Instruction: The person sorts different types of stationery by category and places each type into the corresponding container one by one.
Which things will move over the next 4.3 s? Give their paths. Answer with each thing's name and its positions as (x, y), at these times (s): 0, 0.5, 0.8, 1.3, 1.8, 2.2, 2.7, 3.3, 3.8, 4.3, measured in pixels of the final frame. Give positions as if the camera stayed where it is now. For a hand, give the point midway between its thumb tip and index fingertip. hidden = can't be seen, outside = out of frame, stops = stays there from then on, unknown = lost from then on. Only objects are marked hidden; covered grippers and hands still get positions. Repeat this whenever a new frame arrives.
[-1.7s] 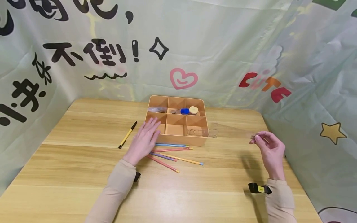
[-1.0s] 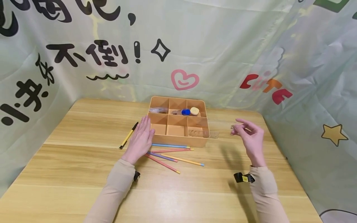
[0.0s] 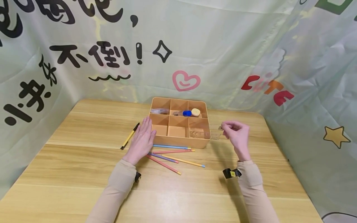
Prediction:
right hand: (226, 124) (223, 126) (221, 126) (227, 125) (227, 125) (228, 125) (231, 124) (234, 127) (233, 129) (231, 133)

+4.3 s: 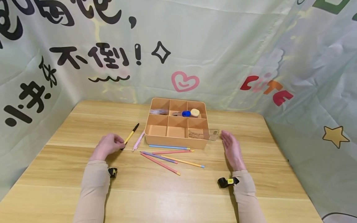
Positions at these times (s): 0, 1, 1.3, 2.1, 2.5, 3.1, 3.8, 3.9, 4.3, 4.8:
yellow and black pen: (130, 136) (128, 135) (127, 133) (117, 116) (120, 114) (134, 118) (139, 123) (141, 123) (144, 126) (146, 129)
left hand: (126, 146) (124, 145) (123, 141) (111, 119) (115, 116) (128, 120) (136, 123) (137, 124) (141, 126) (145, 128)

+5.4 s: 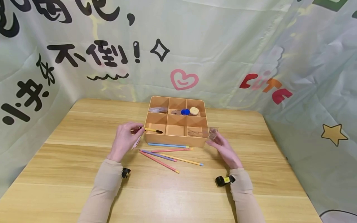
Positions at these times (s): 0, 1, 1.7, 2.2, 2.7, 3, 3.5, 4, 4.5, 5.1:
light pink pen: (138, 141) (138, 141) (138, 141) (138, 141) (138, 140) (138, 139) (137, 139) (135, 139) (130, 133) (124, 123)
left hand: (146, 128) (148, 129) (139, 139) (138, 144) (140, 143) (139, 144) (137, 144) (135, 146) (129, 144) (126, 134)
right hand: (212, 136) (208, 129) (208, 129) unknown

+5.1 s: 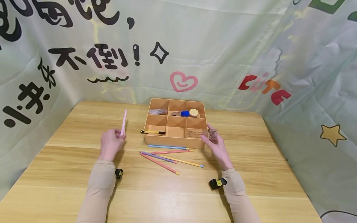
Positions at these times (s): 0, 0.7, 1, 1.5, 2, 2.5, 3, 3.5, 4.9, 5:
light pink pen: (124, 125) (120, 115) (119, 111) (122, 106) (129, 109) (138, 116) (145, 122) (147, 125) (148, 129) (149, 129)
left hand: (126, 136) (123, 124) (120, 120) (119, 116) (122, 115) (132, 119) (139, 124) (142, 125) (146, 127) (146, 127)

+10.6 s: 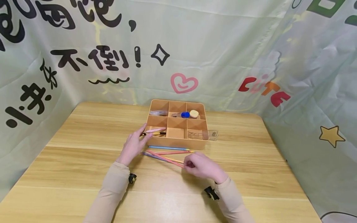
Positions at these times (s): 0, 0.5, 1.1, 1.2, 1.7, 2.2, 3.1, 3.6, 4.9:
red pencil with yellow end: (169, 160) (183, 159) (189, 138) (190, 135) (194, 131) (192, 132) (186, 136) stops
right hand: (189, 170) (203, 160) (210, 141) (210, 140) (212, 136) (207, 137) (198, 140) (194, 141) (193, 141)

